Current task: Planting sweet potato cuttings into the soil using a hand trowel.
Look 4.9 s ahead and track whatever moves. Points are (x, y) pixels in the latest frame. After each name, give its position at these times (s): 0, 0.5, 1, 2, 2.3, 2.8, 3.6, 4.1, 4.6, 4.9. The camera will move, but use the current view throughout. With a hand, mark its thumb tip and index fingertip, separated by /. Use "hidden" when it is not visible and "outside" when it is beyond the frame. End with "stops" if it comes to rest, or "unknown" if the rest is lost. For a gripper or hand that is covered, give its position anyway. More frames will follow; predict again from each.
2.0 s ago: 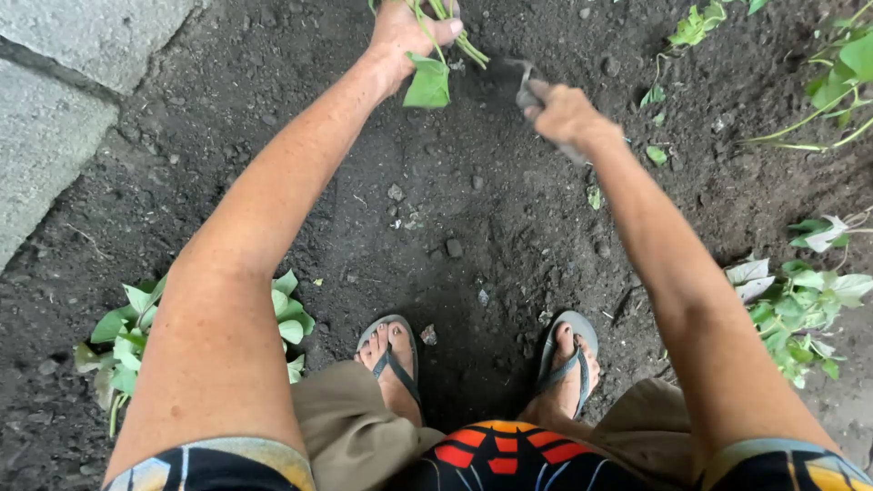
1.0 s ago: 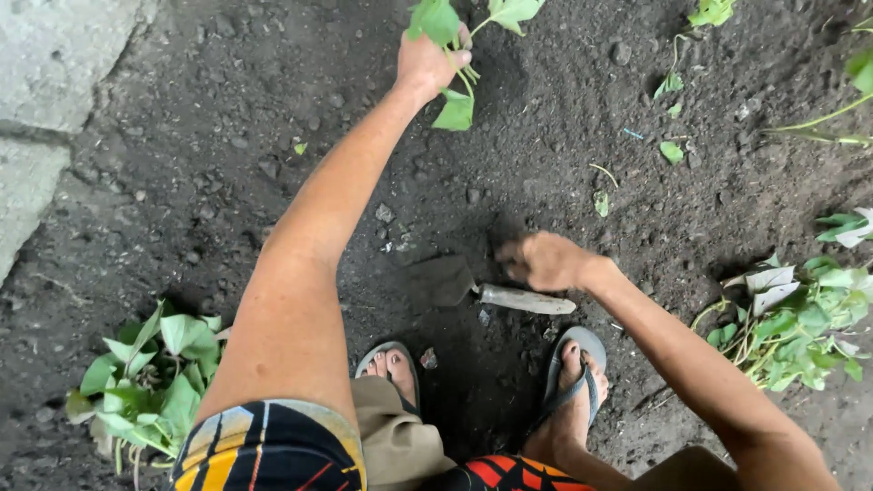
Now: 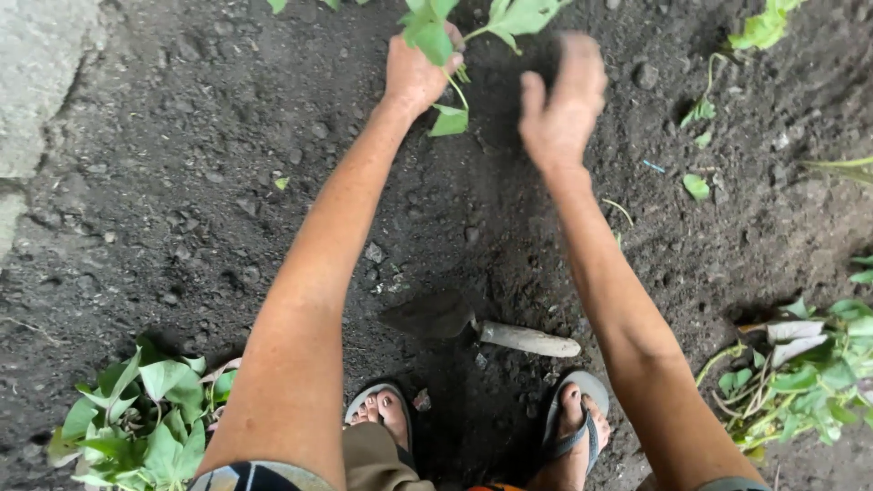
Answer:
bunch of green sweet potato cuttings: (453, 48) (458, 40) (453, 43) (464, 85) (467, 88) (480, 90) (473, 101) (464, 95) (464, 83) (466, 84)
left hand: (458, 53)/(459, 52) (460, 62)/(464, 53) (456, 62)/(460, 57) (430, 110)/(439, 64) (444, 91)/(454, 74) (456, 94)/(460, 81) (457, 98)/(460, 96) (453, 107)/(449, 50) (465, 82)/(455, 98) (454, 87)/(446, 87)
right hand: (531, 72)/(562, 35) (489, 61)/(492, 17) (463, 118)/(467, 71) (461, 75)/(463, 54) (465, 105)/(469, 51) (489, 104)/(485, 55) (504, 90)/(514, 71) (512, 91)/(468, 71) (467, 83)/(478, 74) (479, 100)/(481, 71)

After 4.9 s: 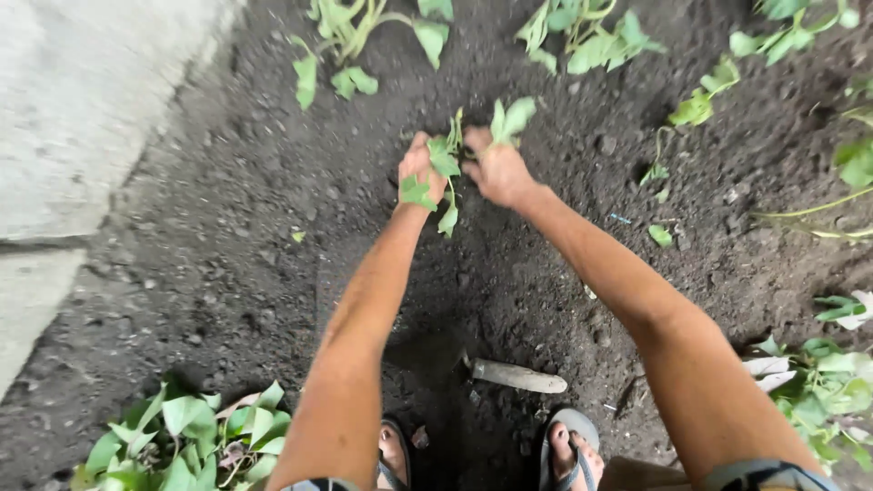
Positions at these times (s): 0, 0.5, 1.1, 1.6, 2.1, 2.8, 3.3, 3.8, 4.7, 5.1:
hand trowel: (471, 366) (471, 366) (538, 392) (709, 426) (640, 325) (710, 283) (664, 293) (662, 303) (733, 366) (681, 335)
bunch of green sweet potato cuttings: (453, 154) (451, 182) stops
left hand: (444, 155)/(438, 154) (489, 267)/(481, 227) (534, 262)/(524, 239) (703, 413)/(768, 400) (636, 363)/(670, 349) (719, 313)/(747, 297) (708, 314)/(700, 291) (686, 316)/(685, 292) (747, 409)/(790, 383) (685, 373)/(712, 358)
right hand: (465, 166)/(467, 142) (548, 399)/(521, 361) (561, 447)/(565, 427) (740, 442)/(726, 407) (658, 385)/(663, 365) (733, 349)/(741, 328) (681, 348)/(688, 355) (663, 353)/(668, 335) (756, 458)/(757, 426) (716, 431)/(709, 393)

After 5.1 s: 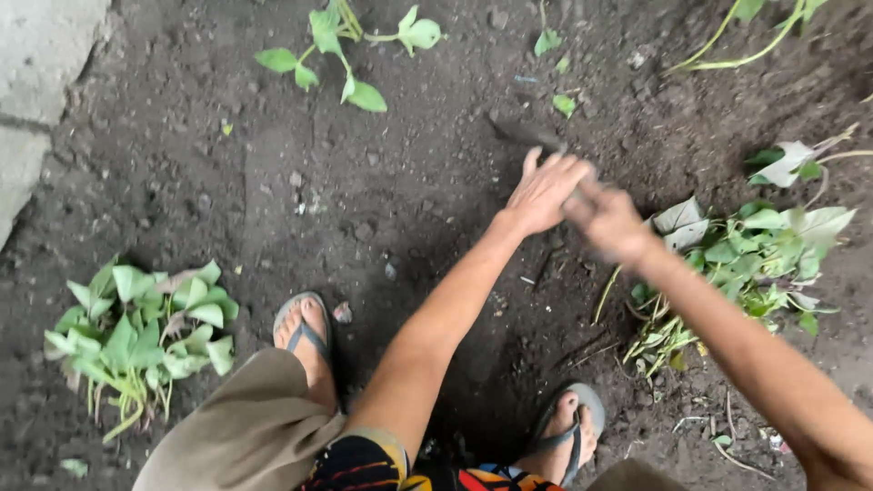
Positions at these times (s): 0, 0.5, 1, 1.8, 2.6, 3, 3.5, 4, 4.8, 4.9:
hand trowel: (562, 166) (581, 114) (581, 172) (557, 173) (562, 159) (553, 120) (561, 167) (546, 129) (554, 124) (557, 123)
left hand: (569, 203)/(585, 177) (586, 132)/(599, 119) (587, 181)/(608, 163) (552, 202)/(575, 174) (570, 194)/(591, 159) (577, 160)/(583, 121) (593, 186)/(598, 151) (578, 162)/(573, 135) (605, 143)/(590, 118) (600, 143)/(587, 117)
right hand: (561, 213)/(561, 189) (591, 143)/(580, 126) (596, 208)/(588, 197) (569, 228)/(567, 201) (567, 205)/(578, 172) (562, 163)/(570, 145) (598, 202)/(572, 174) (566, 172)/(584, 159) stops

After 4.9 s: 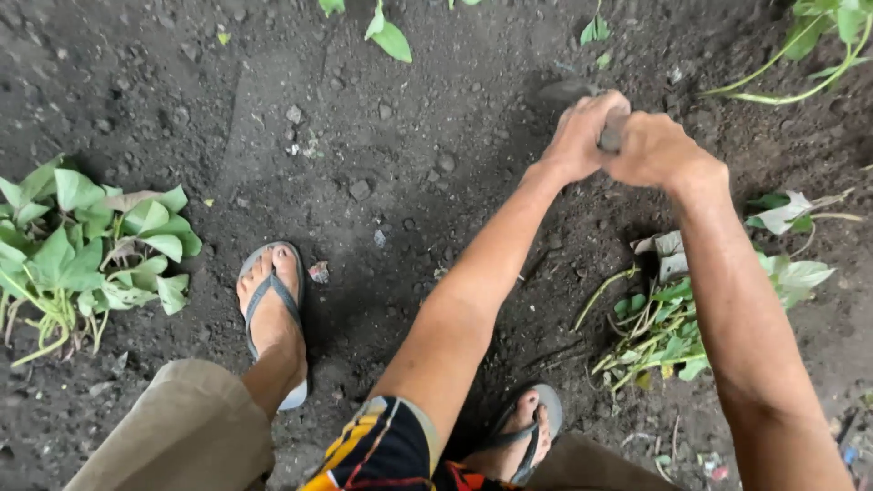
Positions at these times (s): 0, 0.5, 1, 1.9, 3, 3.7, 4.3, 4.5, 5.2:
hand trowel: (597, 117) (602, 112) (605, 131) (579, 170) (572, 221) (461, 329) stops
cuttings with grey wilted leaves: hidden hidden hidden hidden hidden (669, 245) (673, 263) (704, 279) (750, 275)
long light-green stem cutting: hidden hidden hidden hidden hidden hidden hidden (728, 349) (771, 348)
left hand: (628, 150)/(623, 120) (628, 146)/(642, 109) (630, 160)/(642, 132) (593, 204)/(605, 169) (554, 246)/(592, 223) (563, 345)/(556, 326) (646, 339)/(640, 305) (663, 344)/(663, 320) (698, 337)/(692, 328)
right hand: (599, 172)/(617, 157) (631, 149)/(632, 166) (635, 180)/(628, 174) (578, 224)/(588, 224) (585, 268)/(588, 226) (595, 308)/(597, 305) (654, 350)/(651, 354) (669, 356)/(671, 358) (703, 361)/(716, 356)

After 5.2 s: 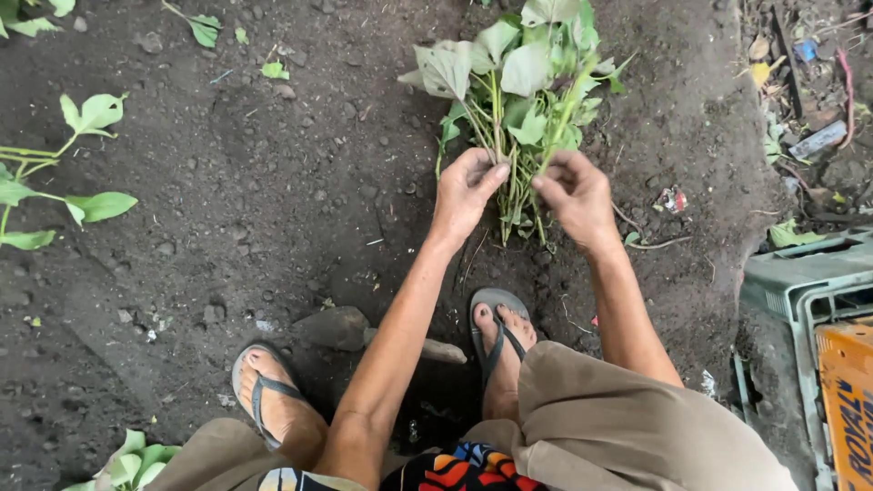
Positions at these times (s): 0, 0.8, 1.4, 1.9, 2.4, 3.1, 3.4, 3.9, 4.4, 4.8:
cuttings with grey wilted leaves: (464, 93) (399, 126) (387, 171) (384, 168) (364, 165) (364, 165) (364, 165) (364, 165) (384, 171) (305, 105)
long light-green stem cutting: (566, 112) (548, 80) (531, 46) (489, 109) (488, 131) (454, 94) (466, 104) (271, 130) (290, 178) (304, 99)
left hand: (510, 167)/(505, 160) (498, 180)/(472, 179) (458, 194)/(450, 196) (438, 193)/(430, 189) (444, 174)/(443, 163) (432, 172)/(444, 169) (452, 181)/(453, 176) (314, 158)/(324, 139) (353, 195)/(349, 181) (337, 135)/(340, 120)
right hand: (535, 177)/(541, 162) (507, 173)/(519, 168) (498, 129)/(514, 98) (473, 180)/(481, 178) (467, 187)/(457, 177) (439, 166)/(437, 159) (453, 173)/(448, 170) (675, 89)/(676, 77) (460, 200)/(468, 184) (395, 129)/(400, 135)

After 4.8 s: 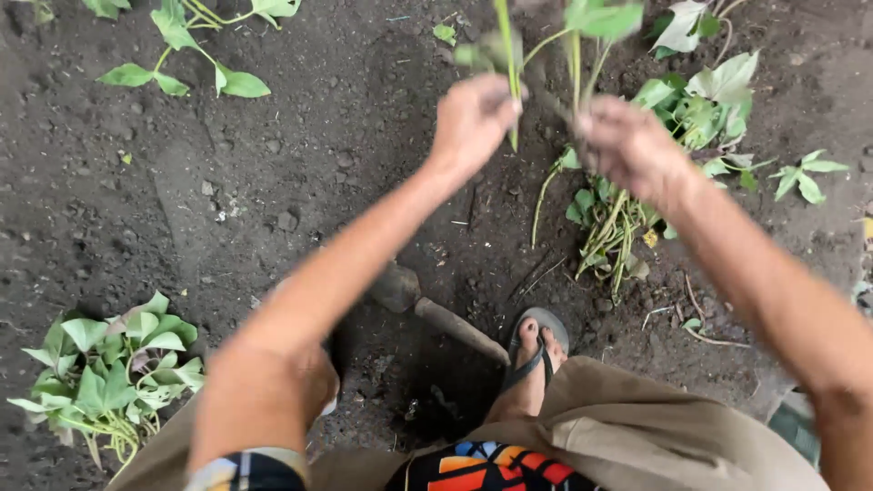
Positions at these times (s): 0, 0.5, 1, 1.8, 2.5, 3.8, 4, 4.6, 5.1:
cuttings with grey wilted leaves: (580, 61) outside outside (385, 10) outside outside outside outside outside
long light-green stem cutting: (509, 61) outside outside (399, 41) (384, 14) outside outside (370, 8) (376, 13)
left hand: (517, 105)/(528, 93) outside outside (372, 47)/(371, 42) (377, 38)/(364, 27) (369, 37)/(361, 29) (372, 32)/(362, 28) (362, 38)/(358, 26) (373, 42)/(374, 30)
right hand: (574, 121)/(576, 128) outside (347, 12)/(345, 10) (399, 102)/(409, 85) (394, 64)/(406, 62) (400, 3)/outside (401, 38)/(408, 47) (372, 113)/(398, 89) (360, 55)/(373, 23)

